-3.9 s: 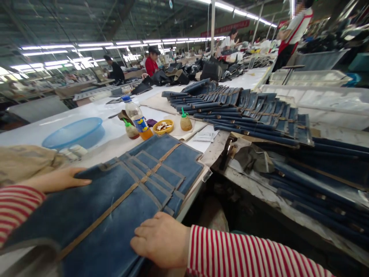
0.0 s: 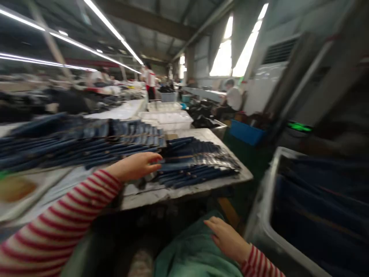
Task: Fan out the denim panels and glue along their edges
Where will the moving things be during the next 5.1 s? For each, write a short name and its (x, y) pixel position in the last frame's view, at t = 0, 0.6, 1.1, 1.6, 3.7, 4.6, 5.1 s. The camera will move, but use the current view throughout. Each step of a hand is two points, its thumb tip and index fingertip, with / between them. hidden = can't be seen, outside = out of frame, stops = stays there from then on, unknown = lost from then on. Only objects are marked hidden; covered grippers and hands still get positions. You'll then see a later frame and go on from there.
denim panel with brown stripe: hidden (330, 223) outside (290, 239) (282, 223) (254, 209) (256, 205)
denim panel with brown stripe: hidden hidden hidden hidden (333, 163) (302, 236) (301, 235)
denim panel with brown stripe: hidden hidden hidden hidden hidden (343, 196) outside
left hand: (158, 166)/(160, 161) (219, 252)/(219, 248) (235, 241)/(235, 241) (277, 229)/(280, 233) (265, 224)/(267, 231) (270, 228)/(265, 230) (273, 225)/(267, 226)
right hand: (209, 237)/(202, 229) (358, 224)/(361, 218) outside (342, 216)/(338, 222) outside (363, 191)/(367, 198) outside

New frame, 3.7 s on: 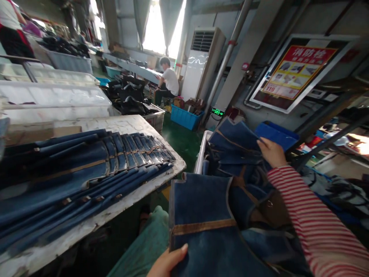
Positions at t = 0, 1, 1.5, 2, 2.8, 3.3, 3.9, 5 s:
denim panel with brown stripe: (205, 227) (179, 222) (180, 219) hidden hidden hidden hidden hidden
denim panel with brown stripe: (236, 144) (220, 233) (219, 238) hidden hidden hidden hidden hidden
denim panel with brown stripe: hidden (240, 168) outside (211, 242) (216, 232) (217, 222) (200, 234) hidden
denim panel with brown stripe: hidden hidden hidden hidden (268, 138) outside outside hidden
left hand: (188, 243)/(192, 243) (193, 249)/(191, 240) (195, 248)/(192, 239) (180, 234)/(188, 232) (194, 245)/(192, 229) (193, 255)/(199, 248) (189, 270)/(203, 262) unknown
right hand: (260, 144)/(259, 140) (249, 161)/(250, 165) (328, 146)/(298, 153) (185, 180)/(180, 186) (279, 136)/(282, 132) outside outside unknown

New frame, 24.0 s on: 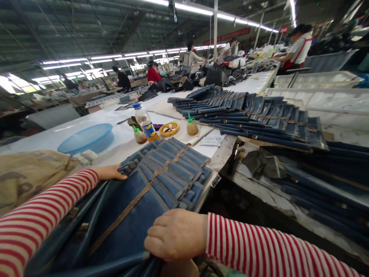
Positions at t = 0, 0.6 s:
right hand: (148, 255)/(155, 247) (166, 259)/(156, 245)

